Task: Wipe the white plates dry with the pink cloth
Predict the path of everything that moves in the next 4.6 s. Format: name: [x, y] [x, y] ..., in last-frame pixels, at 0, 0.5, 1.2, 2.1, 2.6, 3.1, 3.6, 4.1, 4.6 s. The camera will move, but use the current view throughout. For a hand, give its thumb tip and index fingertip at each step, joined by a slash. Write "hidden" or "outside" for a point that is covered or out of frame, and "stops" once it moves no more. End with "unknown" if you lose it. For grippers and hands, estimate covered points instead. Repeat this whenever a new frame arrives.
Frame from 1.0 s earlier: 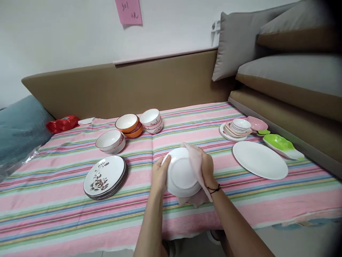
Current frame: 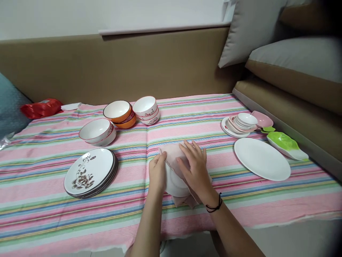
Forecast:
white plate with floral pattern: [178, 175] [178, 174] [174, 179] [177, 172] [175, 174] [172, 179] [179, 169] [172, 161] [167, 166]
pink cloth: [182, 164] [181, 164] [190, 172] [188, 174] [183, 175] [189, 170] [191, 180] [181, 173] [183, 163]
left hand: [167, 152]/[168, 160] [165, 153]/[163, 162] [162, 150]/[168, 159] [166, 152]/[167, 163] [164, 152]/[165, 166] [158, 151]/[165, 164] [163, 153]/[162, 167] [154, 151]/[154, 163] [158, 152]/[160, 159]
right hand: [179, 158]/[178, 145] [178, 159]/[178, 144] [167, 163]/[164, 148] [182, 152]/[181, 141] [175, 155]/[174, 143] [167, 161]/[164, 148] [194, 145]/[190, 152] [189, 153]/[176, 151] [160, 166]/[151, 153]

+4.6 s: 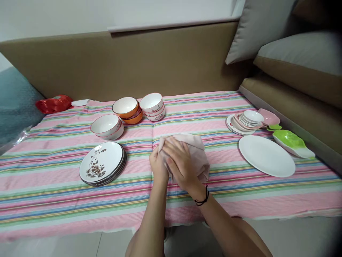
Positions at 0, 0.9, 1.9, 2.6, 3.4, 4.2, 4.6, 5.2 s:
white plate with floral pattern: [174, 158] [178, 155] [180, 158] [172, 154] [184, 144] [177, 146] [185, 155] [184, 155]
pink cloth: [190, 155] [192, 162] [191, 164] [187, 164] [202, 164] [192, 154] [191, 154] [194, 151]
left hand: [165, 146]/[167, 152] [158, 142]/[157, 153] [165, 141]/[164, 152] [155, 141]/[155, 144] [147, 140]/[166, 136] [164, 141]/[172, 138] [175, 143]/[182, 140] [168, 141]/[174, 144]
right hand: [167, 157]/[160, 146] [196, 140]/[194, 146] [193, 143]/[203, 156] [191, 143]/[187, 151] [212, 138]/[200, 138] [171, 159]/[164, 148] [187, 148]/[181, 136] [175, 158]/[176, 145]

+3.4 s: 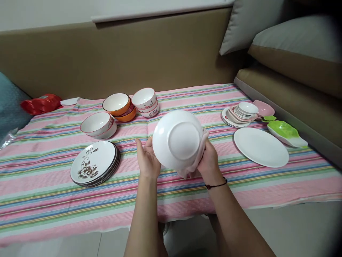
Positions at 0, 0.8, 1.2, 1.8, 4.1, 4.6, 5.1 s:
white plate with floral pattern: [178, 140] [171, 143] [179, 151] [179, 151] [173, 152] stops
pink cloth: [196, 160] [185, 149] stops
left hand: [137, 137]/[158, 133] [157, 138]/[165, 135] [168, 139]/[175, 136] [161, 138]/[168, 140] unknown
right hand: [205, 133]/[193, 134] [164, 156]/[157, 145] [180, 144]/[174, 132] [169, 155]/[170, 142] [167, 162]/[164, 147] stops

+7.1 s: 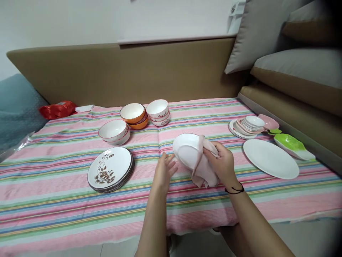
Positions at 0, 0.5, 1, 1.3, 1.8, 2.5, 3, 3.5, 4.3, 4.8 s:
white plate with floral pattern: [192, 153] [173, 164] [177, 167] [186, 171] [186, 171] [186, 171] [186, 171] [186, 171] [192, 174] [200, 185]
pink cloth: [205, 164] [191, 177] [186, 178] [188, 176] [190, 174] [202, 178] [208, 178] [209, 175] [216, 172] [221, 182]
left hand: [165, 151]/[169, 155] [158, 150]/[170, 151] [165, 155]/[164, 159] [168, 163]/[156, 154] [167, 158]/[156, 152] [175, 163]/[170, 157] [172, 153]/[171, 160] [168, 161]/[165, 163] [179, 160]/[179, 164] [180, 169]/[180, 175]
right hand: [204, 148]/[203, 147] [175, 174]/[168, 159] [185, 163]/[182, 155] [204, 158]/[199, 154] [214, 154]/[209, 153] [216, 149]/[213, 145] [181, 173]/[180, 158] [182, 171]/[177, 160] [198, 154]/[200, 159] [212, 173]/[215, 176]

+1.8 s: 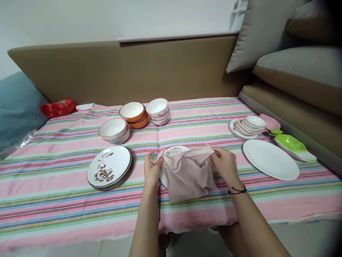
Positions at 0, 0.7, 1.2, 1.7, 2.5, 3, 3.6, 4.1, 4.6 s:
white plate with floral pattern: [177, 166] [177, 166] [177, 166] [177, 166] [191, 174] [200, 188] [194, 200] [199, 207] [194, 189]
pink cloth: [189, 173] [200, 178] [206, 178] [208, 174] [215, 172] [219, 182] [221, 187] [223, 189] [221, 183]
left hand: [165, 157]/[155, 151] [173, 162]/[169, 156] [171, 153]/[170, 159] [167, 160]/[163, 162] [177, 160]/[178, 164] [178, 169]/[178, 175] [168, 179]/[175, 184] unknown
right hand: [213, 154]/[207, 153] [214, 149]/[212, 145] [180, 172]/[178, 158] [180, 170]/[176, 160] [197, 154]/[199, 159] [211, 173]/[213, 176] [212, 181]/[209, 187] [215, 185]/[212, 189] [195, 185]/[197, 167]

